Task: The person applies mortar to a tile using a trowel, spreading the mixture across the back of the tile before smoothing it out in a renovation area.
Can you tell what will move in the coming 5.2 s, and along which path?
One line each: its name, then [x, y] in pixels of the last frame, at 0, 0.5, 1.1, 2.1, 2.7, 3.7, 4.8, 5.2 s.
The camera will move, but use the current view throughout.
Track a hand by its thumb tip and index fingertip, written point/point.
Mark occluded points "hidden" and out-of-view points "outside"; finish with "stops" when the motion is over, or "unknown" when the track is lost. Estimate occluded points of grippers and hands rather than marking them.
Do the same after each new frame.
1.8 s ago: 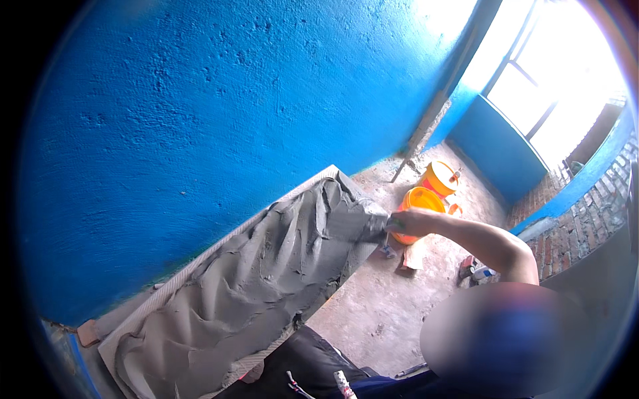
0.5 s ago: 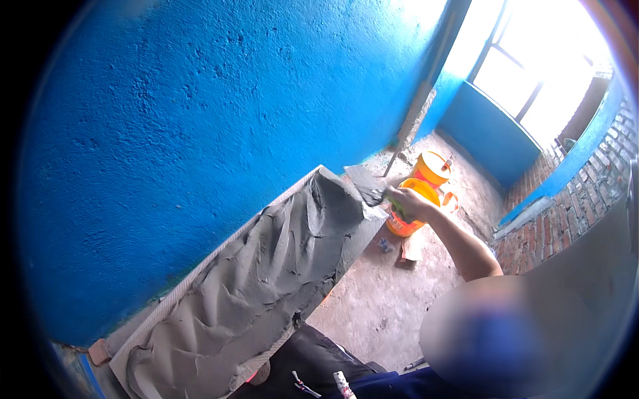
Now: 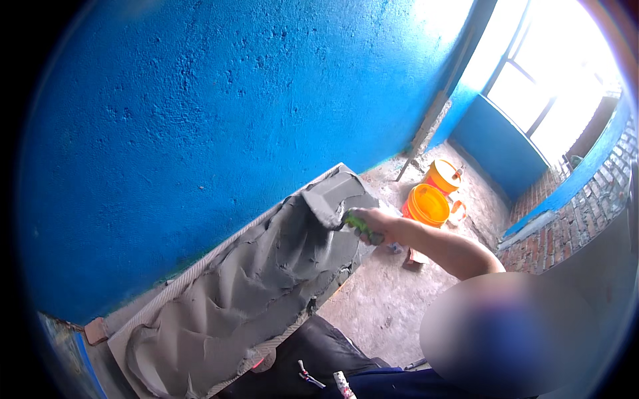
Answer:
trowel with green handle: [335, 217] [390, 211] [302, 307] [284, 287] [362, 181] [315, 189] [298, 194] [328, 159]
right hand: [352, 211]/[350, 226] [406, 211]/[407, 216] [332, 301]/[345, 323] [307, 283]/[315, 300] [374, 179]/[378, 185] [328, 192]/[328, 192] [309, 195]/[310, 191] [355, 181]/[351, 172]

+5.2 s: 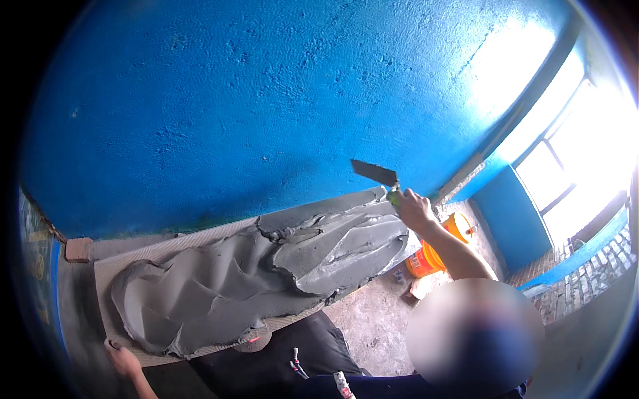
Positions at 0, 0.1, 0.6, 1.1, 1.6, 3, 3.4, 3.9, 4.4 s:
trowel with green handle: [383, 179] [369, 187] [380, 192] [406, 190] [260, 232] [329, 249] [385, 225] [237, 313] [397, 264]
right hand: [399, 204]/[399, 196] [391, 210]/[386, 203] [396, 213]/[391, 206] [413, 209]/[416, 200] [286, 226]/[283, 219] [334, 281]/[331, 263] [397, 233]/[400, 241] [252, 339]/[264, 349] [404, 283]/[412, 270]

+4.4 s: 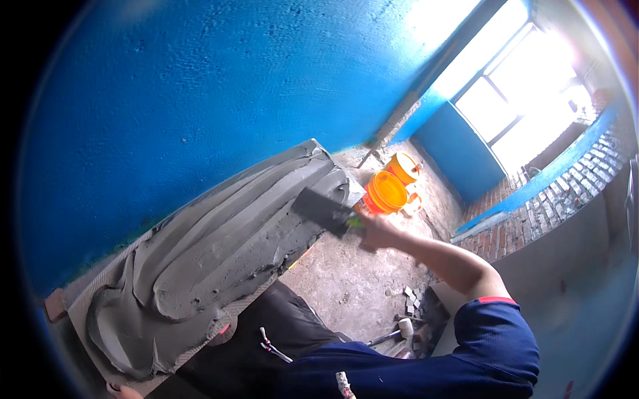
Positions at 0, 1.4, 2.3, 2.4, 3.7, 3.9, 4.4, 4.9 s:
trowel with green handle: [332, 214] [361, 175] [222, 218] [215, 222] [271, 211] [185, 289] [228, 284] [355, 188]
right hand: [345, 232]/[349, 216] [360, 176]/[366, 184] [253, 213]/[246, 213] [244, 219]/[238, 217] [298, 211]/[293, 207] [222, 299]/[218, 286] [273, 297]/[257, 280] [371, 186]/[368, 190]

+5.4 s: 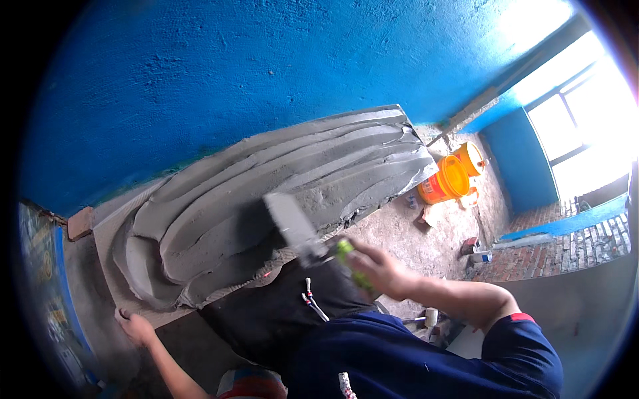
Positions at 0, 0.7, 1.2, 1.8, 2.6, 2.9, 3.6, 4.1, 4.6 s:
trowel with green handle: [306, 239] [404, 194] [414, 183] [333, 260] [264, 300] [223, 312] [184, 349] [183, 342] [221, 304]
left hand: [119, 311]/[115, 308] [119, 307]/[115, 304] [115, 310]/[110, 306] [116, 311]/[111, 309] [124, 305]/[119, 304] [124, 308]/[119, 306] [129, 305]/[128, 303] stops
right hand: [350, 257]/[347, 238] [431, 216]/[428, 196] [426, 215]/[427, 215] [378, 269]/[376, 259] [312, 314]/[311, 301] [277, 327]/[277, 313] [223, 353]/[229, 345] [217, 360]/[226, 346] [253, 309]/[258, 337]

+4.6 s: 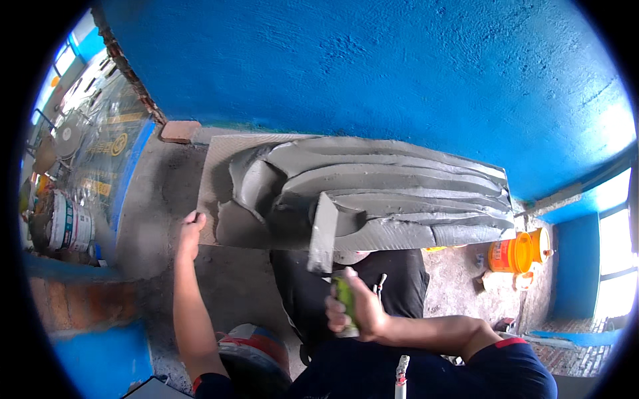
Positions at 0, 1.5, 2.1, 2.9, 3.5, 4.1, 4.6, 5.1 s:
trowel with green handle: [324, 251] [479, 168] [380, 142] [260, 152] [268, 142] [427, 134] [281, 172] [261, 193]
left hand: [202, 215]/[205, 213] [195, 213]/[192, 214] [198, 213]/[198, 217] [202, 211]/[205, 216] [203, 211]/[205, 217] [201, 212]/[203, 217] [201, 208]/[203, 215] [206, 208]/[206, 210]
right hand: [352, 268]/[338, 294] [487, 172]/[489, 187] [392, 152]/[399, 164] [297, 184]/[307, 166] [286, 133]/[310, 149] [428, 145]/[437, 144] [309, 168]/[309, 188] [286, 194]/[297, 184]

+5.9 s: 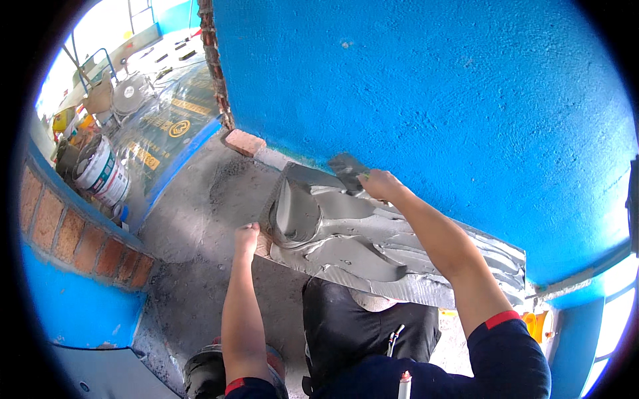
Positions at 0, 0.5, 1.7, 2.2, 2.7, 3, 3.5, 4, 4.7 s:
trowel with green handle: [351, 174] [385, 211] [252, 360] [328, 250] [369, 171] [322, 153] [323, 212] [319, 216] [276, 191]
left hand: [260, 220]/[261, 230] [251, 226]/[254, 232] [359, 308]/[356, 304] [357, 302]/[353, 303] [351, 304]/[348, 304] [351, 305]/[348, 306] [354, 303]/[352, 302] stops
right hand: [365, 178]/[374, 182] [414, 218]/[415, 226] [282, 354]/[277, 351] [375, 265]/[369, 255] [391, 191]/[388, 187] [346, 185]/[348, 173] [355, 198]/[353, 213] [346, 225]/[350, 215] [282, 185]/[284, 192]

